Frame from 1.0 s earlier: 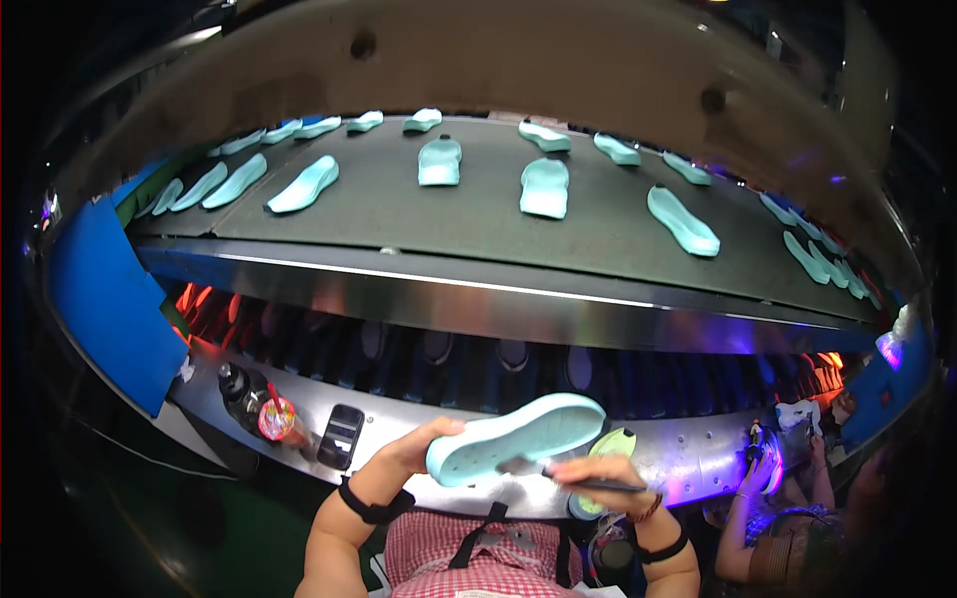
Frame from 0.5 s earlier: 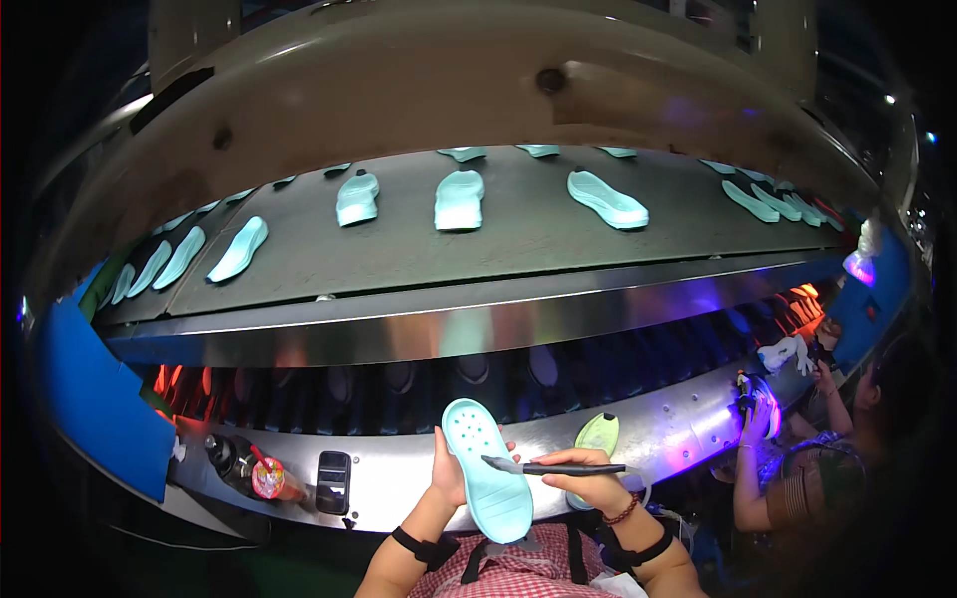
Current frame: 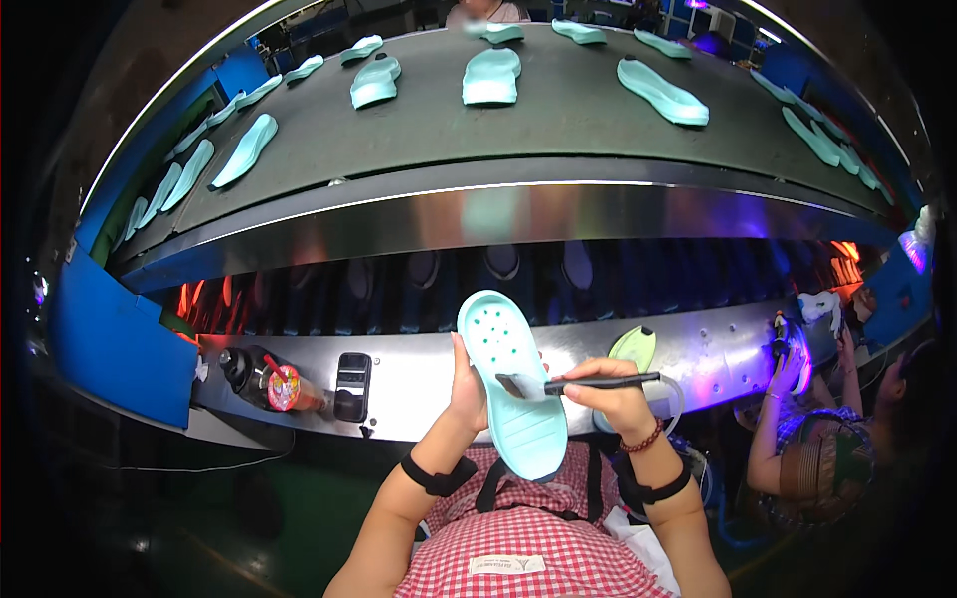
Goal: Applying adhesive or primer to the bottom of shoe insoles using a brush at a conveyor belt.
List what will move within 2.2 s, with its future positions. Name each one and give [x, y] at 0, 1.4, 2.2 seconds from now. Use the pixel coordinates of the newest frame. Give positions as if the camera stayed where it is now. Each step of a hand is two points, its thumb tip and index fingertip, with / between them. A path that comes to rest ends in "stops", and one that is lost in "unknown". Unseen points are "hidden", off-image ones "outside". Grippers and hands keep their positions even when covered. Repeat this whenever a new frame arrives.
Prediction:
light blue shoe sole: [513, 384] [464, 345] [472, 315]
black-handled brush: [579, 383] [563, 438] [551, 423]
left hand: [450, 334]/[529, 334] [379, 328]/[460, 281] [417, 366]/[484, 328]
right hand: [568, 393]/[564, 380] [551, 451]/[538, 435] [538, 435]/[533, 415]

